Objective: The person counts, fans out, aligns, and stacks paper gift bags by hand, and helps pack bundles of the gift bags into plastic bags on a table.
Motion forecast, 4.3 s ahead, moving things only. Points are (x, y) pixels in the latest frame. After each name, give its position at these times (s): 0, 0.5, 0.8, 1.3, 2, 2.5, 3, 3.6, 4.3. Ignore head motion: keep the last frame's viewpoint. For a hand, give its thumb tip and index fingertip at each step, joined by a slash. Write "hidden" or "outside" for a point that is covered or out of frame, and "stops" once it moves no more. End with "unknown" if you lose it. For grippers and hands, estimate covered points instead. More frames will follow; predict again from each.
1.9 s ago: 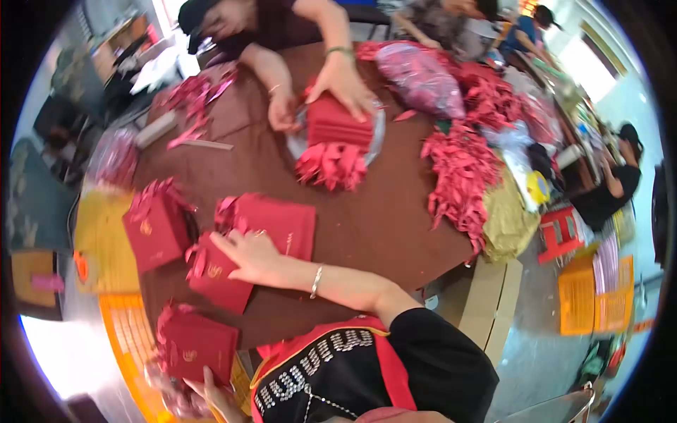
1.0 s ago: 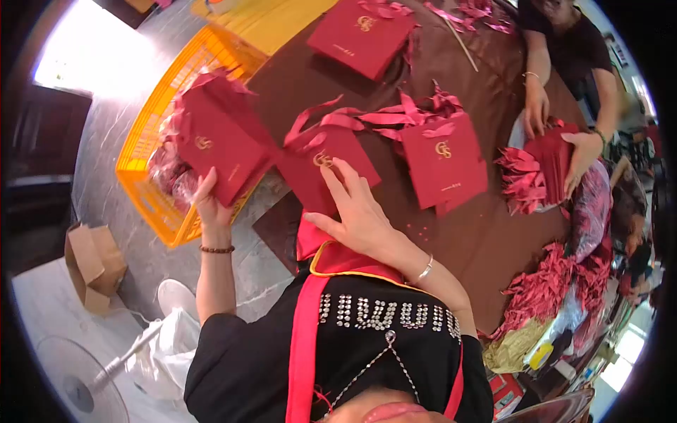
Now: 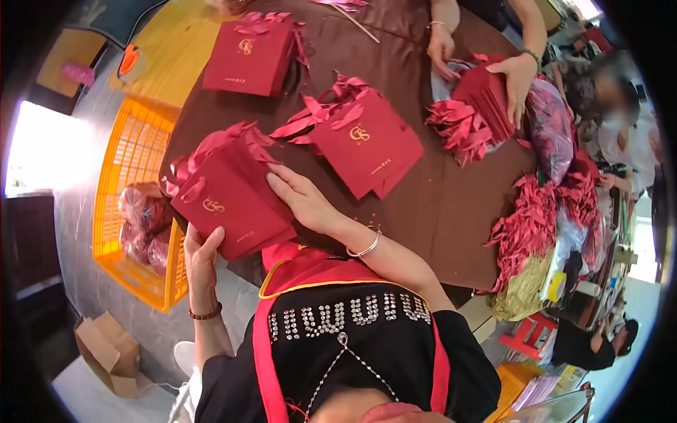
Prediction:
stack of red paper gift bags: (233, 199) (254, 181) (259, 171) (266, 193) (231, 190) (226, 185) (216, 190) (196, 191) hidden
red paper gift bag: (366, 146) (349, 152) (344, 162) hidden hidden hidden hidden hidden hidden
red paper gift bag: hidden hidden hidden (382, 150) (386, 146) (343, 202) (297, 206) (277, 192) (275, 190)
left hand: (219, 229)/(206, 203) (240, 212)/(222, 178) (244, 211)/(231, 178) (255, 224)/(240, 189) (223, 220)/(209, 192) (214, 222)/(210, 193) (209, 224)/(203, 201) (192, 223)/(193, 204) unknown
right hand: (271, 178)/(266, 163) (367, 156)/(392, 123) (356, 155)/(376, 141) (310, 174)/(293, 164) (411, 157)/(414, 126) (379, 175)/(375, 173) (318, 184)/(309, 179) (298, 179)/(296, 172) (296, 177)/(295, 171)

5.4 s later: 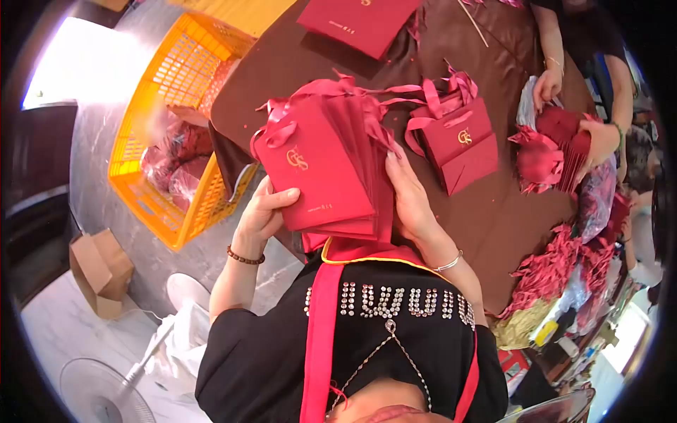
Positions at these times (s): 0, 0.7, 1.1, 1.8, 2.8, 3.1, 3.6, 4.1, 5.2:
stack of red paper gift bags: (323, 167) (342, 194) (302, 145) (303, 138) (353, 125) (382, 140) (394, 180) (488, 181) (463, 177)
red paper gift bag: (461, 146) (461, 146) (456, 144) (531, 147) (449, 126) (437, 143) hidden hidden hidden
few red paper gift bags: hidden hidden hidden (464, 139) (449, 187) (430, 199) hidden hidden hidden
left hand: (298, 193)/(303, 163) (319, 227)/(321, 183) (288, 182)/(291, 153) (281, 178)/(284, 146) (327, 163)/(334, 131) (338, 168)/(340, 133) (373, 220)/(366, 175) (442, 170)/(501, 141) (437, 173)/(513, 138)
right hand: (393, 151)/(380, 134) (380, 203)/(371, 159) (448, 181)/(477, 130) (553, 171)/(555, 153) (478, 153)/(480, 130) (454, 167)/(472, 141) (436, 212)/(427, 179) (525, 207)/(530, 181) (505, 202)/(477, 153)

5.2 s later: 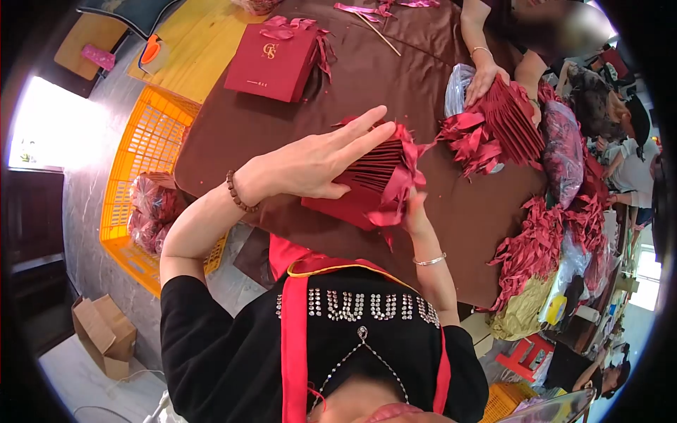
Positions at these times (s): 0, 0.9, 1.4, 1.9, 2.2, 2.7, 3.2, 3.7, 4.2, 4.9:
stack of red paper gift bags: (365, 178) (351, 169) (364, 167) (350, 168) (337, 162) stops
left hand: (339, 181)/(387, 125) (331, 207)/(292, 132) (338, 190)/(318, 142) (336, 194)/(315, 139) (322, 207)/(293, 175) (319, 201)/(297, 180) (317, 203)/(305, 192) (314, 205)/(292, 178) (316, 206)/(303, 179) (312, 200)/(305, 173)
right hand: (417, 187)/(387, 154) (358, 213)/(401, 129) (422, 174)/(439, 126) (384, 205)/(363, 127) (385, 201)/(367, 124) (379, 204)/(362, 127) (380, 205)/(363, 125) (377, 203)/(359, 128) (378, 205)/(359, 130) (378, 207)/(360, 135)

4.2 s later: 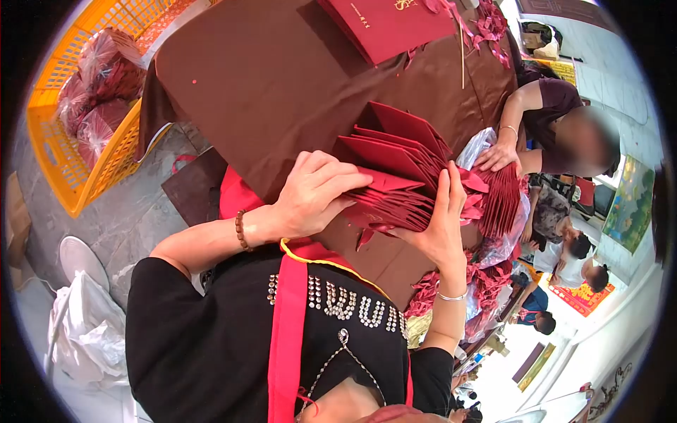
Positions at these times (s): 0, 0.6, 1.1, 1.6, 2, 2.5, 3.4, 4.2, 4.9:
stack of red paper gift bags: (394, 171) (397, 174) (400, 182) (421, 209) (418, 205) (419, 206) (417, 217) (414, 241) (467, 194)
left hand: (343, 201)/(364, 175) (347, 194)/(374, 173) (367, 199)/(404, 121) (378, 218)/(414, 175) (380, 223)/(417, 155) (385, 203)/(405, 154) (394, 224)/(424, 170) (414, 234)/(466, 231) (455, 212)/(492, 148)
right hand: (396, 226)/(444, 168) (395, 229)/(442, 172) (398, 233)/(439, 180) (486, 227)/(481, 192) (467, 229)/(459, 186) (461, 202)/(467, 198) (410, 239)/(451, 206) (411, 255)/(440, 224) (438, 213)/(447, 192)

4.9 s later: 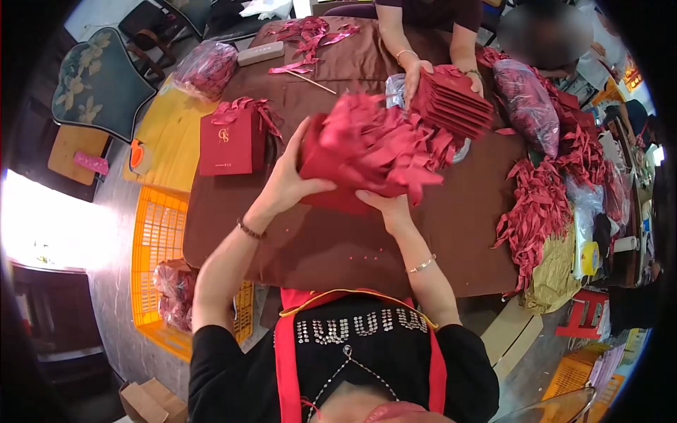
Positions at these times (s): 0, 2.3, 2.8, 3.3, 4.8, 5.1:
stack of red paper gift bags: (354, 159) (336, 169) (352, 156) (353, 189) (347, 184) (342, 199)
left hand: (336, 186)/(312, 124) (315, 189)/(318, 173) (313, 173)/(316, 165) (324, 188)/(331, 172) (322, 203)/(302, 182) (322, 219)/(297, 185)
right hand: (360, 192)/(366, 169) (371, 181)/(379, 150) (365, 178)/(368, 155) (370, 196)/(365, 180) (409, 180)/(406, 170) (369, 158)/(355, 148)

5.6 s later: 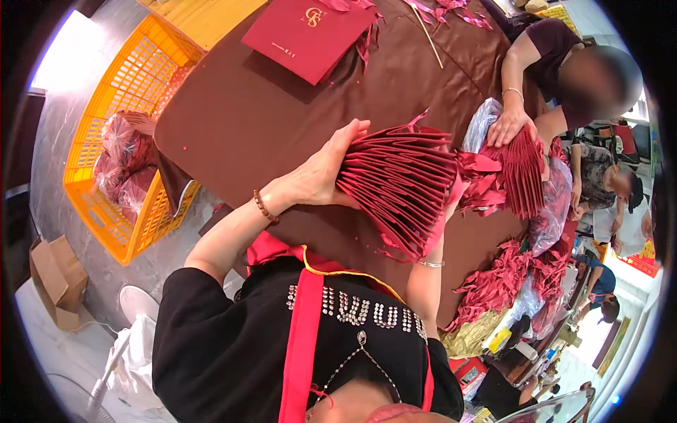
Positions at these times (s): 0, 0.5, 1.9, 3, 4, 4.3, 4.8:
stack of red paper gift bags: (400, 185) (397, 183) (385, 207) (390, 213) (397, 189) stops
left hand: (359, 205)/(357, 118) (360, 203)/(361, 116) (354, 202)/(372, 160) (361, 202)/(371, 153) (359, 211)/(361, 182) (366, 213)/(367, 179) (369, 216)/(368, 188)
right hand: (459, 169)/(439, 143) (454, 181)/(425, 156) (402, 253)/(420, 206) (408, 234)/(426, 208) (404, 243)/(428, 179) (400, 248)/(428, 179) (416, 216)/(430, 179)

